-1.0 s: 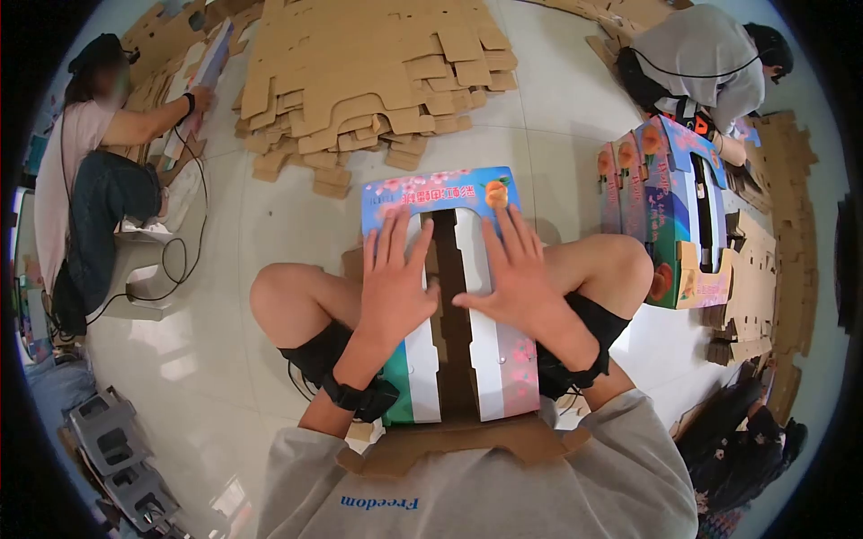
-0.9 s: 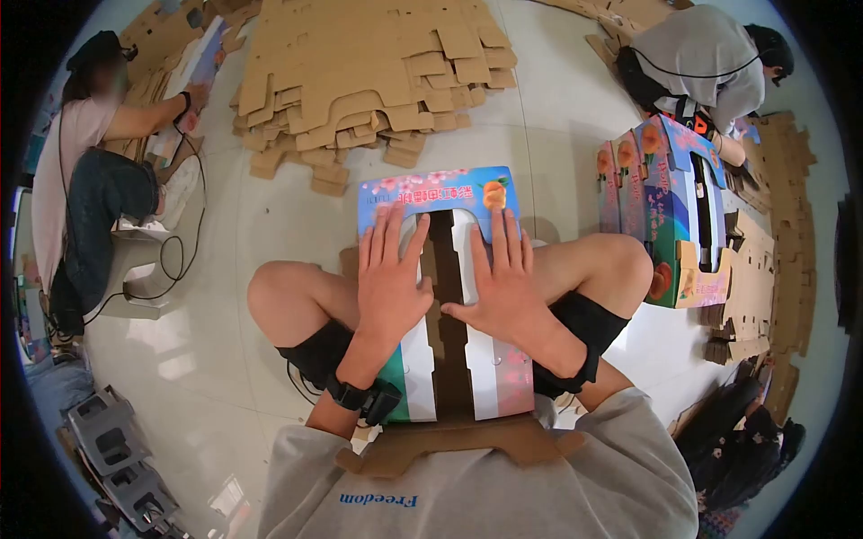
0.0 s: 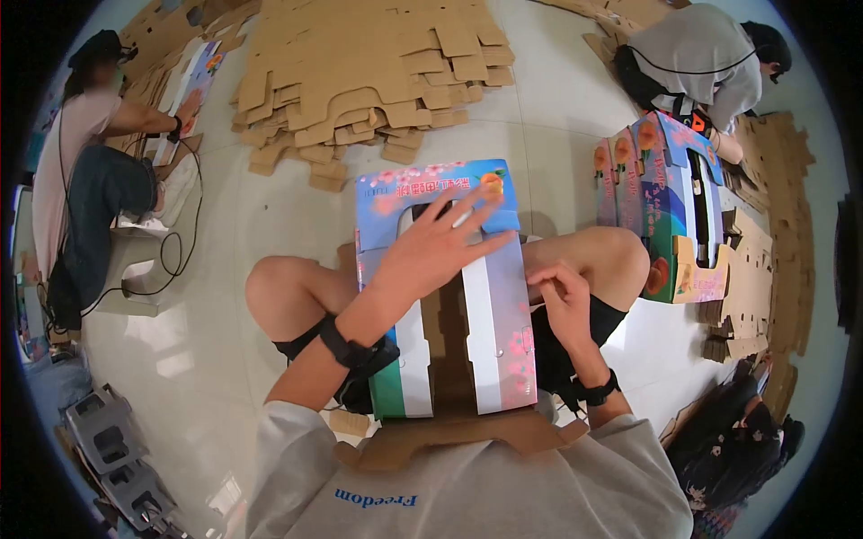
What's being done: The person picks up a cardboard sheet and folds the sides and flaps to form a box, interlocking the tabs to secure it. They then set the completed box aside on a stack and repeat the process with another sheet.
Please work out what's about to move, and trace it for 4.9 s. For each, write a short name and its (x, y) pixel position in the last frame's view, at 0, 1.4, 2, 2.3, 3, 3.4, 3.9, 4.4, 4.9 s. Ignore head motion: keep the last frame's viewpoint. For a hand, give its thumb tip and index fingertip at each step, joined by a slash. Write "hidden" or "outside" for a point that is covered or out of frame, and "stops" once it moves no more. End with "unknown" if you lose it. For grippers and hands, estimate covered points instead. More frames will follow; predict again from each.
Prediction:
colorful peach-print cardboard box: (445, 296) (445, 311) (437, 310) (434, 315) (431, 315) (434, 314) (439, 313) (444, 314) (436, 312)
left hand: (459, 246)/(510, 231) (411, 292)/(421, 225) (427, 286)/(438, 225) (425, 293)/(436, 231) (408, 292)/(437, 245) (408, 287)/(437, 242) (416, 292)/(440, 245) stops
right hand: (542, 284)/(531, 281) (553, 226)/(545, 181) (510, 223)/(498, 208) (505, 229)/(496, 212) (496, 235)/(489, 218) (493, 243)/(482, 206) (521, 383)/(515, 350) (514, 396)/(522, 380) (497, 398)/(489, 364)

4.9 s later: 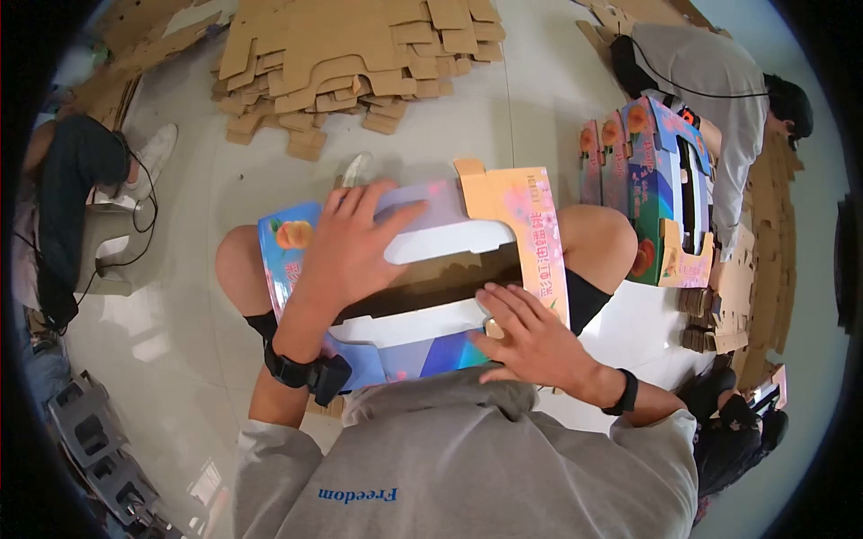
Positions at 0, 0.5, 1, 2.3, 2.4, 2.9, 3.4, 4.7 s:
left hand: (393, 257)/(421, 202) (407, 248)/(466, 213) (410, 246)/(480, 215) (411, 246)/(474, 211) (412, 245)/(477, 214) (412, 248)/(479, 216) (415, 236)/(475, 208) (361, 254)/(367, 175)
right hand: (479, 375)/(471, 338) (480, 213)/(477, 190) (482, 195)/(481, 178) (503, 367)/(483, 347) (512, 369)/(497, 354) (510, 366)/(499, 355) (441, 359)/(454, 302) (434, 386)/(420, 308)

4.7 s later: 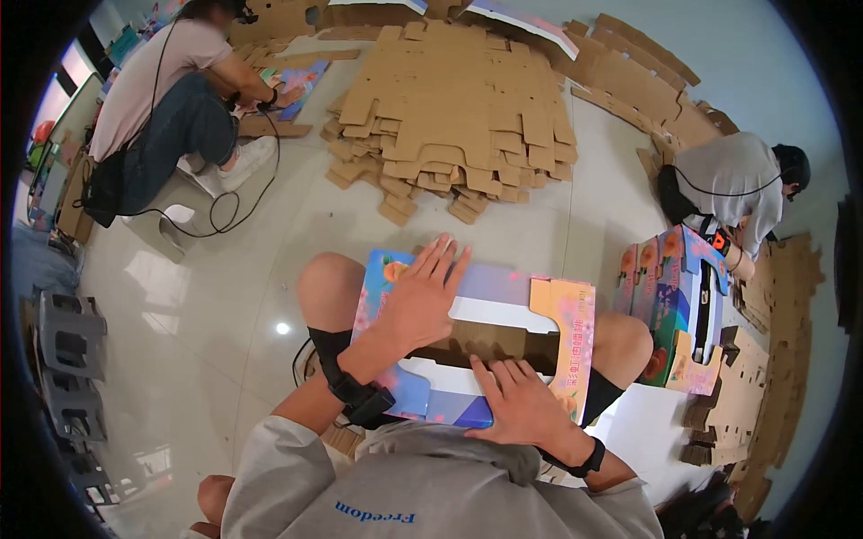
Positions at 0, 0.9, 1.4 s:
colorful peach-print cardboard box: (475, 342) (733, 283) (717, 294)
left hand: (440, 309)/(466, 250) (358, 264)/(352, 265) (358, 269)/(353, 267)
right hand: (469, 426)/(479, 359) (712, 292)/(737, 273) (702, 302)/(722, 284)

